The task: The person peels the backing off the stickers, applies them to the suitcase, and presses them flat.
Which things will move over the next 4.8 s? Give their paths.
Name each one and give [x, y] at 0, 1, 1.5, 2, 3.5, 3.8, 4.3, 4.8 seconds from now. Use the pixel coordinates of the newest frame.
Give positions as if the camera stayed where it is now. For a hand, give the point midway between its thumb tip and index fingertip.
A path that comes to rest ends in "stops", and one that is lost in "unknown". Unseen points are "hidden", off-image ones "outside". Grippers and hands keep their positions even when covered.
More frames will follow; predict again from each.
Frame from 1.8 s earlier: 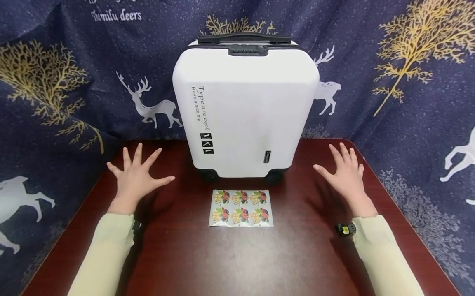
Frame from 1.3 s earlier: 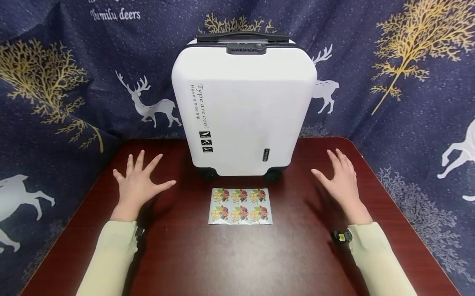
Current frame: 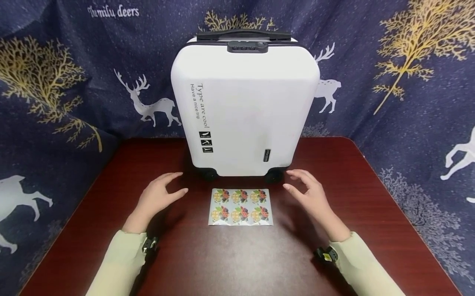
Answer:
left hand: [181, 182] [204, 189] [205, 188] [208, 190] [211, 190] stops
right hand: [286, 180] [240, 193] [233, 194] [226, 197] [220, 196] [220, 197] [219, 198] [217, 195]

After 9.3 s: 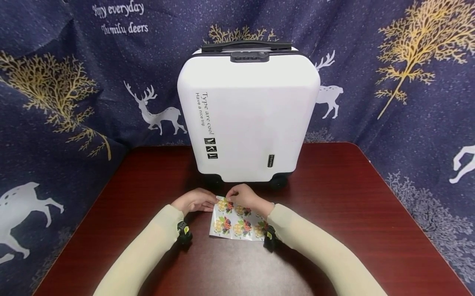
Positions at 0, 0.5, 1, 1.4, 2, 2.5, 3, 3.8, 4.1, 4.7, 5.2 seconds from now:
right hand: [226, 200] [226, 200] [227, 201] [227, 201] [228, 201] [229, 201] [230, 201] [232, 201] [233, 201] stops

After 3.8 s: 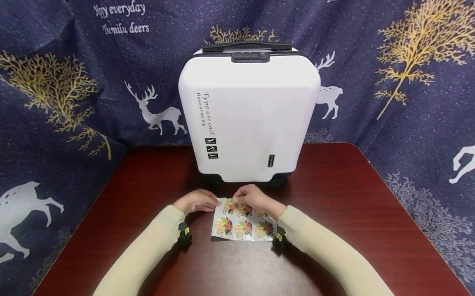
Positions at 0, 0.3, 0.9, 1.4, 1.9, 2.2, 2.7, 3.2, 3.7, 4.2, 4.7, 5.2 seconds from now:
colorful fruit sticker: [230, 206] [231, 206] [232, 204] [232, 202] [235, 197] [235, 190] [233, 182] [232, 172] [231, 162] [232, 153] [232, 147] [231, 140]
right hand: [232, 201] [233, 201] [235, 200] [236, 200] [240, 195] [242, 188] [240, 179] [240, 170] [239, 160] [240, 151] [240, 147] [239, 140]

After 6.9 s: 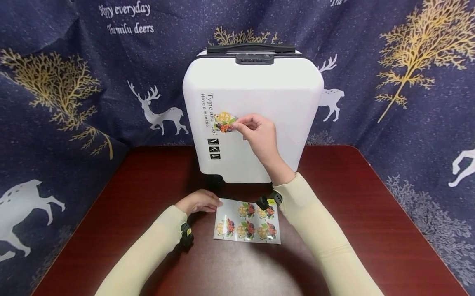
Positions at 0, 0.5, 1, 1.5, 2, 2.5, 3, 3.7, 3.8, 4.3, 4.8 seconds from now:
right hand: [233, 123] [230, 121] [229, 119] [226, 119] [226, 117] [226, 117] [226, 116] [227, 116] [227, 116] [227, 116] [230, 117]

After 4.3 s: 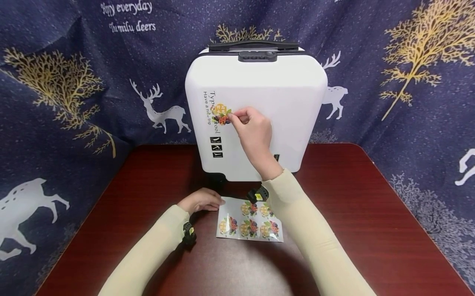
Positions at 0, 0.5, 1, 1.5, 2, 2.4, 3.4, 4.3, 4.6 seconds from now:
right hand: [230, 114] [233, 116] [234, 120] [237, 126] [239, 141] [244, 155] [255, 181] [252, 197] [252, 199]

